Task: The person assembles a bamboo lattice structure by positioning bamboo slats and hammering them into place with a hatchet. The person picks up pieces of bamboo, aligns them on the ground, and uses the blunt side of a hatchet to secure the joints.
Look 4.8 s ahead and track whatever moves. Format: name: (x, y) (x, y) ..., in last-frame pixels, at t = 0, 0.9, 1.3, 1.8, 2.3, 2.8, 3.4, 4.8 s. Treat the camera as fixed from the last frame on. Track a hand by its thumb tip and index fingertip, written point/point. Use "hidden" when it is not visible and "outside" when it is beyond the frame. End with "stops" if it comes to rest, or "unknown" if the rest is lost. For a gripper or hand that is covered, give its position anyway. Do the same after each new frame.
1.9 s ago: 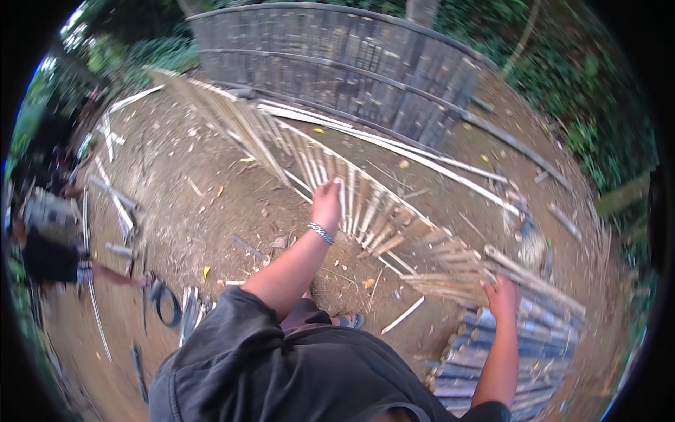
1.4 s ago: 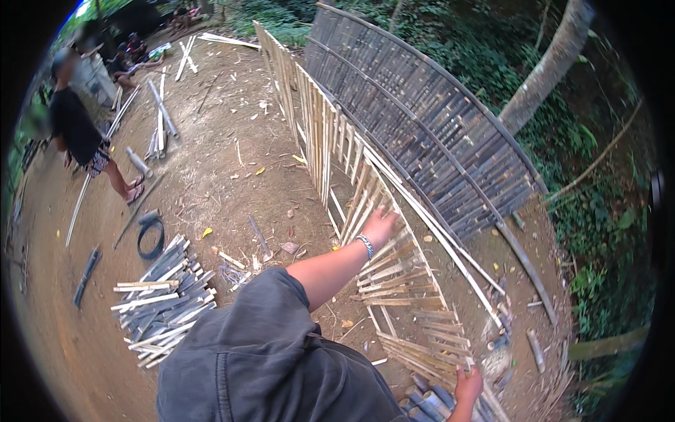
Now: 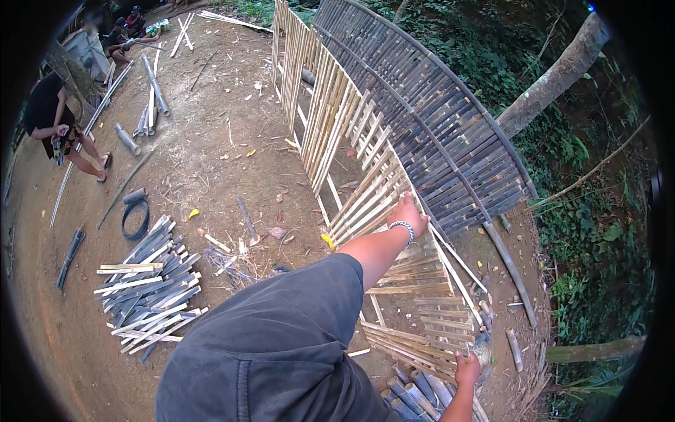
light bamboo lattice panel: (359, 174) (356, 168) (354, 168) (352, 173) (349, 175) (348, 171) (348, 165) (324, 145)
left hand: (426, 218)/(403, 192) (427, 219)/(404, 193) (426, 218)/(402, 193) (424, 219)/(400, 193) (423, 222)/(399, 195) (418, 223)/(394, 196) (414, 221)/(393, 198) (324, 147)/(335, 162)
right hand: (457, 355)/(465, 356) (459, 355)/(469, 355) (457, 355)/(466, 355) (456, 358)/(466, 357) (457, 359)/(467, 358) (452, 360)/(459, 362) (450, 361)/(456, 366) (438, 395)/(449, 391)

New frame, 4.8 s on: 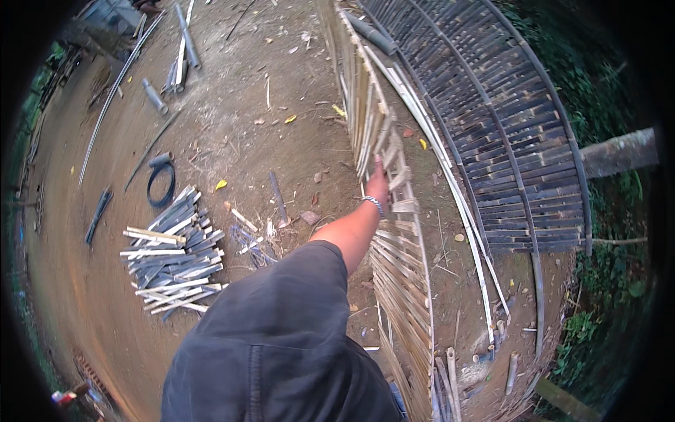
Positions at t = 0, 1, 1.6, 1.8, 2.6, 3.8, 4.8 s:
light bamboo lattice panel: (378, 148) (395, 133) (366, 140) (351, 140) (299, 207) (245, 197) (258, 170)
left hand: (376, 158)/(389, 174) (410, 162)/(422, 189) (369, 169)/(390, 190) (352, 174)/(375, 192) (297, 237)/(324, 244) (253, 236)/(271, 247) (263, 216)/(294, 224)
right hand: outside (443, 402)/(451, 401) (416, 409)/(424, 409) (398, 416)/(406, 417) outside outside outside

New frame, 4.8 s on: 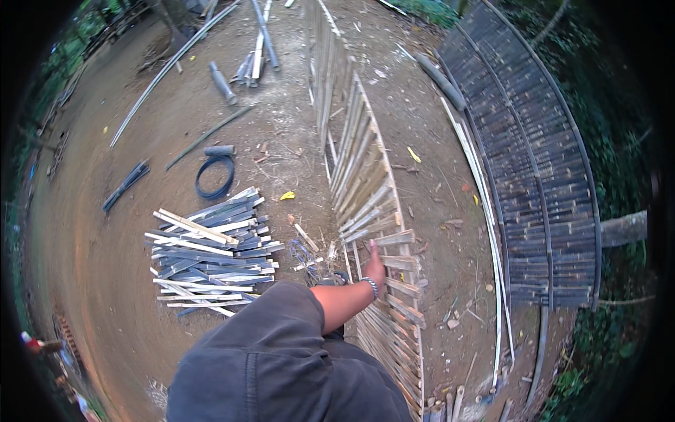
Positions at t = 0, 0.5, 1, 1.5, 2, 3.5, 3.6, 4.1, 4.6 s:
light bamboo lattice panel: (364, 195) (346, 205) (322, 203) (296, 218) (299, 246) (351, 236) (353, 234) (347, 196) (345, 190)
left hand: (370, 242)/(390, 254) (352, 232)/(365, 243) (329, 234)/(346, 246) (302, 250)/(322, 265) (302, 251)/(320, 261) (346, 216)/(357, 232) (350, 216)/(360, 233) (365, 220)/(372, 238) (369, 227)/(375, 246)
right hand: outside outside outside outside outside outside outside/(441, 417) (416, 270)/(437, 267) (412, 229)/(430, 239)

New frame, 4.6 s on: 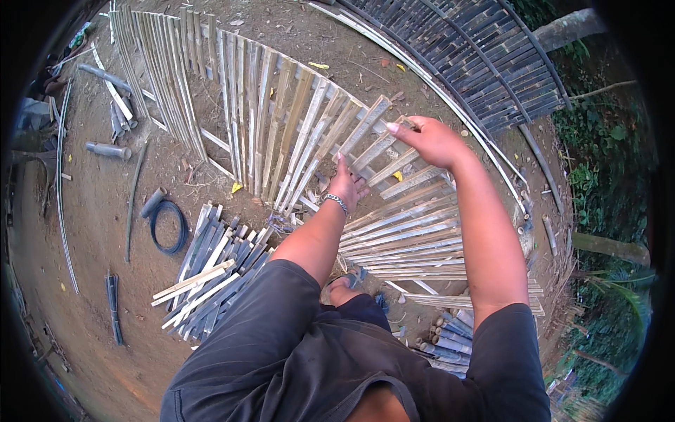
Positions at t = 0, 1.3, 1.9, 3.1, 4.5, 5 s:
light bamboo lattice panel: (290, 137) (283, 128) (273, 130) (276, 131) (337, 180) (337, 180)
left hand: (337, 153)/(352, 165) (229, 311)/(235, 319) (219, 316)/(228, 321) (267, 208)/(267, 222) (295, 219)/(292, 229) (254, 300)/(254, 298)
right hand: (390, 127)/(407, 125) (395, 109)/(404, 112) (407, 113)/(404, 111) (387, 122)/(389, 128) (388, 195)/(391, 188) (371, 227)/(374, 218)

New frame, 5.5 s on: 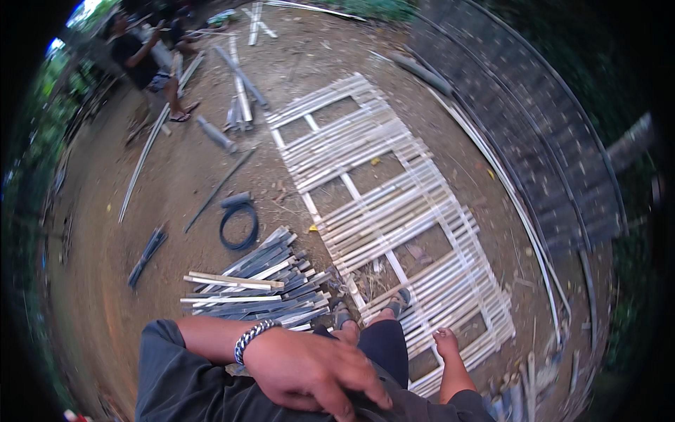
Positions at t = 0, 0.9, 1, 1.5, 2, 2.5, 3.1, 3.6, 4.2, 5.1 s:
wooden-handled hatchet: hidden outside outside outside outside (392, 419) (390, 419) (429, 373) (448, 377) (453, 378)
right hand: (435, 337)/(440, 333) outside outside outside (360, 415)/(360, 418) (368, 411)/(366, 417) (352, 408)/(351, 411) (365, 386)/(370, 384) (454, 394)/(458, 391) (468, 389)/(470, 385)

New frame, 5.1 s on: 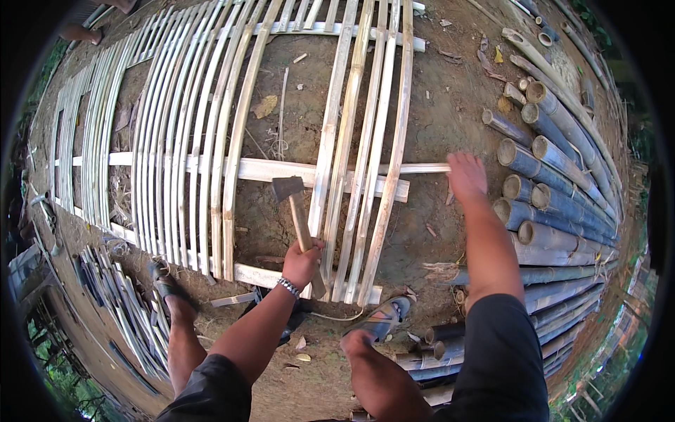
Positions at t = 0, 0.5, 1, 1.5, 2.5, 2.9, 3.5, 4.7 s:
wooden-handled hatchet: (296, 213) (272, 279) (75, 337) (149, 414) hidden outside (174, 405) (29, 302)
short pale bamboo slat: (420, 168) (472, 167) (208, 284) (109, 286) stops
left hand: (318, 252)/(322, 246) (305, 305)/(307, 296) (129, 355)/(133, 346) (180, 417)/(189, 417) unknown
right hand: (452, 172)/(450, 160) (465, 246)/(475, 244) (255, 338)/(257, 317) (121, 329)/(111, 296) unknown

